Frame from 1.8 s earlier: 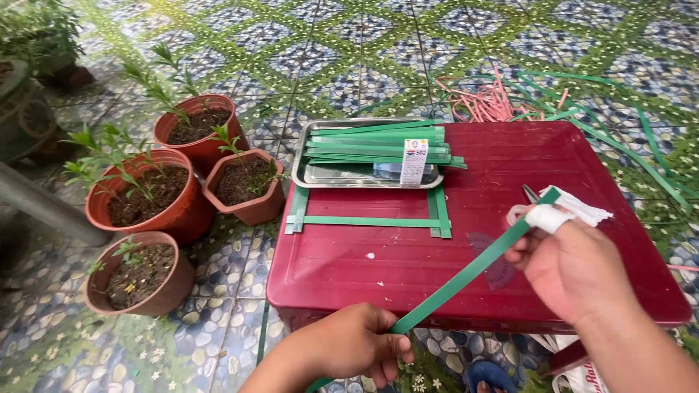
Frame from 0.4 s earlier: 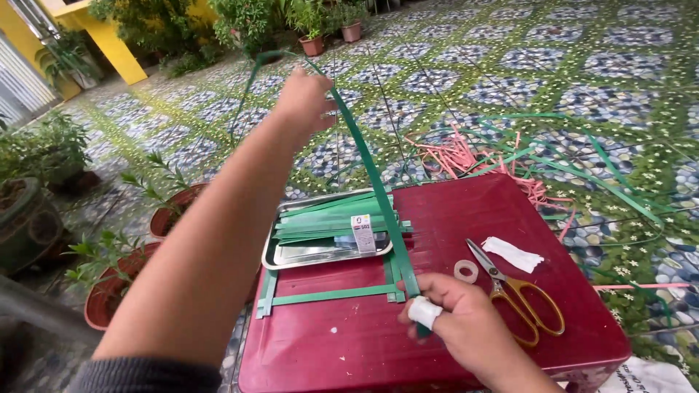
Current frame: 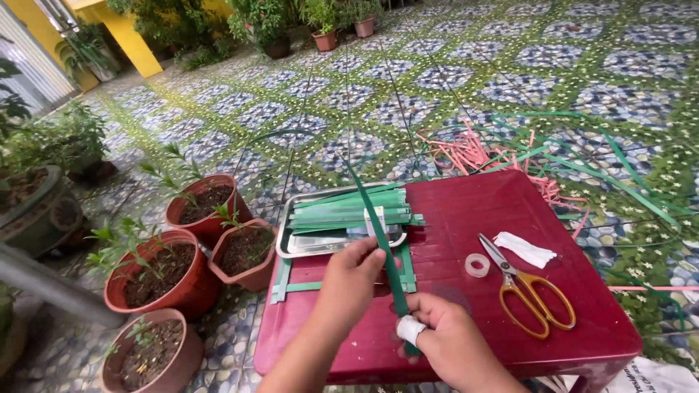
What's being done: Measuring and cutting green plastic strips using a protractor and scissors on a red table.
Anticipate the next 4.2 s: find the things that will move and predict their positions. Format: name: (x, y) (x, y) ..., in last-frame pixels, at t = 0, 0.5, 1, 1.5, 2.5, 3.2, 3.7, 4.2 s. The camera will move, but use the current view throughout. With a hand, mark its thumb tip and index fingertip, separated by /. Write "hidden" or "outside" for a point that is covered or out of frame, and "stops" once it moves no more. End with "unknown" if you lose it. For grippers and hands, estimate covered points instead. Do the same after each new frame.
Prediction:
long green plastic strip: (368, 207) (356, 152) (438, 100) (401, 224) (353, 259) (387, 182) (459, 145) (401, 183)
left hand: (382, 251)/(391, 245) (362, 179)/(383, 176) (406, 198)/(435, 210) (381, 325)/(404, 339) (351, 324)/(378, 334) (368, 324)/(389, 339) unknown
right hand: (400, 329)/(390, 321) (404, 314)/(389, 302) (436, 292)/(420, 283) (450, 293)/(428, 278) (435, 300)/(414, 288) (390, 96)/(378, 96) (454, 50)/(452, 34) (456, 171)/(462, 149)

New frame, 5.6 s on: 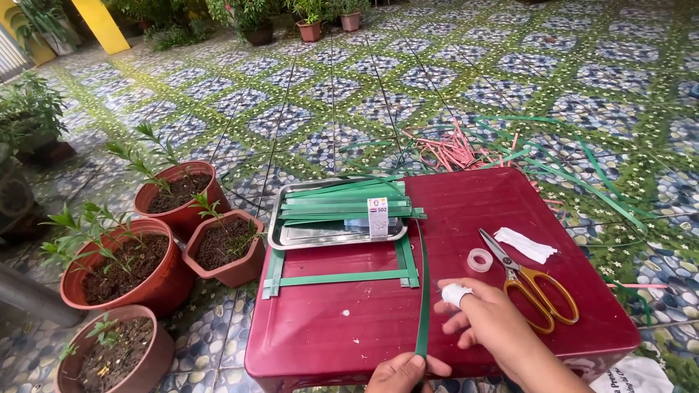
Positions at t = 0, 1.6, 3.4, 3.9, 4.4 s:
long green plastic strip: (424, 262) (407, 226) (488, 224) (452, 233) (450, 222)
small white 502 glue box: (378, 217) (281, 218) stops
left hand: (424, 357)/(447, 368) (298, 230)/(277, 231) unknown
right hand: (455, 294)/(437, 285) (424, 301)/(409, 299) (473, 268)/(464, 256) (455, 277)/(447, 265) (457, 286)/(445, 277)

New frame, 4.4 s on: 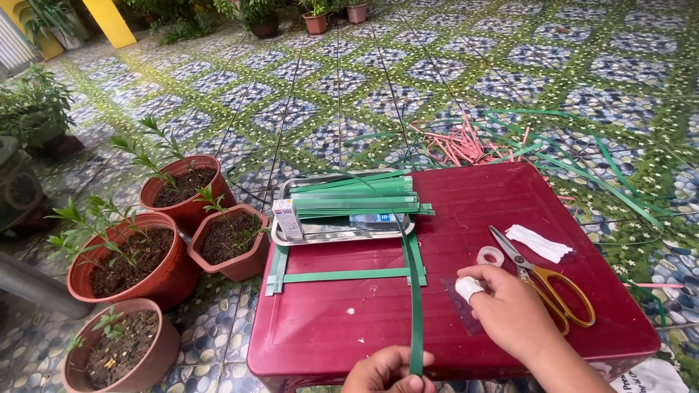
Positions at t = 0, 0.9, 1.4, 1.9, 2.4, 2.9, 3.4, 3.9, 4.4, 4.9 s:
long green plastic strip: (461, 219) (458, 202) (475, 111) (519, 153) (488, 160) (417, 193) (394, 232) (359, 210) stops
right hand: (468, 288)/(455, 278) (378, 110)/(362, 126) outside (496, 107)/(489, 107) (481, 99)/(492, 90) (520, 210)/(515, 181) (496, 286)/(476, 267) (494, 288)/(480, 273) (451, 309)/(464, 284) (469, 309)/(470, 279)

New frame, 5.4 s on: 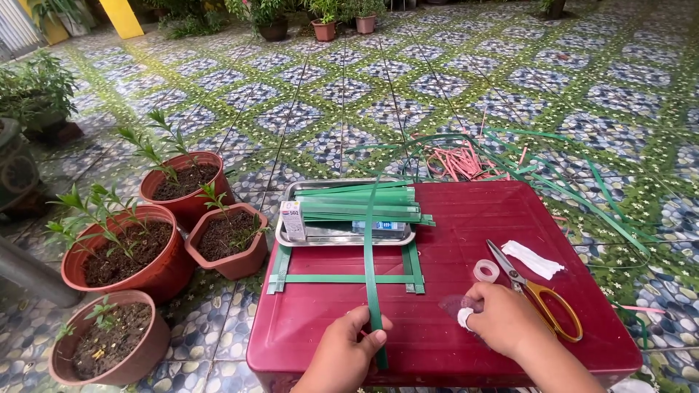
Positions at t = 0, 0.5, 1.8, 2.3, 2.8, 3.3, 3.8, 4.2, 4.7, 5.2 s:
long green plastic strip: (369, 218) (366, 217) (380, 220) (393, 229) (388, 234) stops
clear plastic protractor: (459, 308) (460, 304) (431, 315) (422, 325) (421, 328) stops
left hand: (381, 331)/(389, 328) (381, 329)/(389, 325) (401, 335)/(404, 309) (403, 342)/(418, 320) (401, 342)/(415, 316) stops
right hand: (468, 317)/(465, 310) (462, 305)/(453, 286) (423, 321)/(417, 306) (416, 342)/(405, 319) (414, 349)/(406, 327) stops

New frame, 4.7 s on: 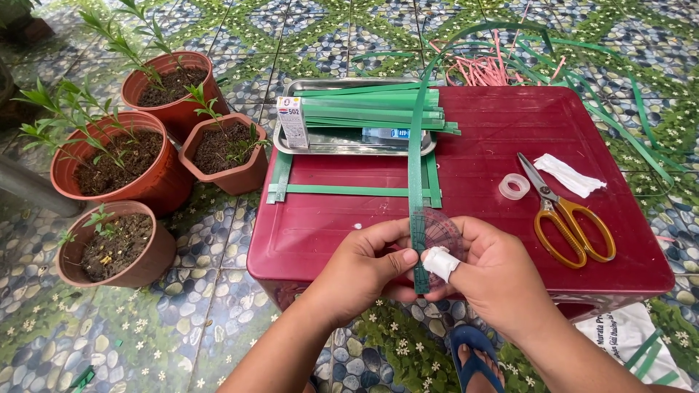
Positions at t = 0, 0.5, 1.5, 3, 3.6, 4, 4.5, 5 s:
long green plastic strip: (415, 136) (412, 133) (425, 128) (425, 130) (429, 129) (426, 137) (429, 130) (420, 131)
left hand: (417, 256)/(431, 226) (418, 255)/(432, 224) (422, 258)/(437, 230) (420, 258)/(433, 231) (424, 258)/(437, 231) (424, 257)/(437, 230) (417, 255)/(430, 251) (415, 234)/(437, 218)
right hand: (424, 260)/(420, 239) (425, 259)/(422, 240) (426, 258)/(423, 258) (422, 257)/(413, 251) (424, 252)/(417, 253) (425, 251)/(419, 252) (428, 250)/(428, 256) (428, 262)/(420, 257)

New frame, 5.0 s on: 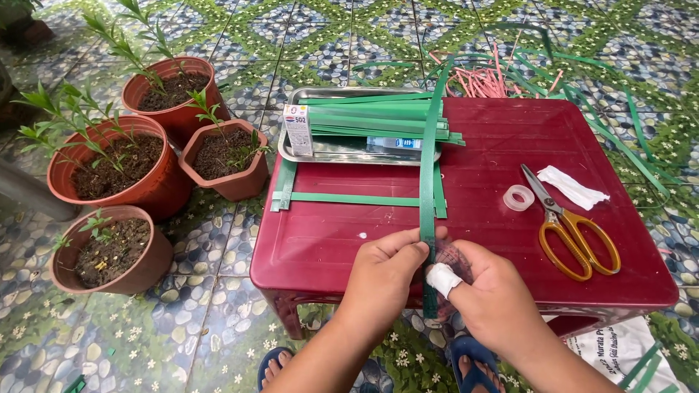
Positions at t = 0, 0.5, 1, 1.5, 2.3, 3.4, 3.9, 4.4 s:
long green plastic strip: (429, 142) (431, 139) (433, 139) (437, 139) (462, 148) (524, 148) (525, 145) (528, 141)
clear plastic protractor: (448, 269) (446, 269) (445, 270) (442, 272) (477, 246) (485, 233) stops
left hand: (425, 246)/(446, 229) (425, 245)/(449, 234) (426, 244)/(448, 235) (418, 246)/(443, 242) (415, 250)/(441, 253) (434, 274)/(453, 288) (435, 276)/(452, 295) (434, 277)/(448, 299)
right hand: (437, 274)/(428, 269) (440, 281)/(425, 267) (435, 277)/(425, 268) (426, 280)/(417, 266) (470, 248)/(465, 232) (463, 239)/(471, 224) (462, 240)/(469, 221) (461, 240)/(466, 220)

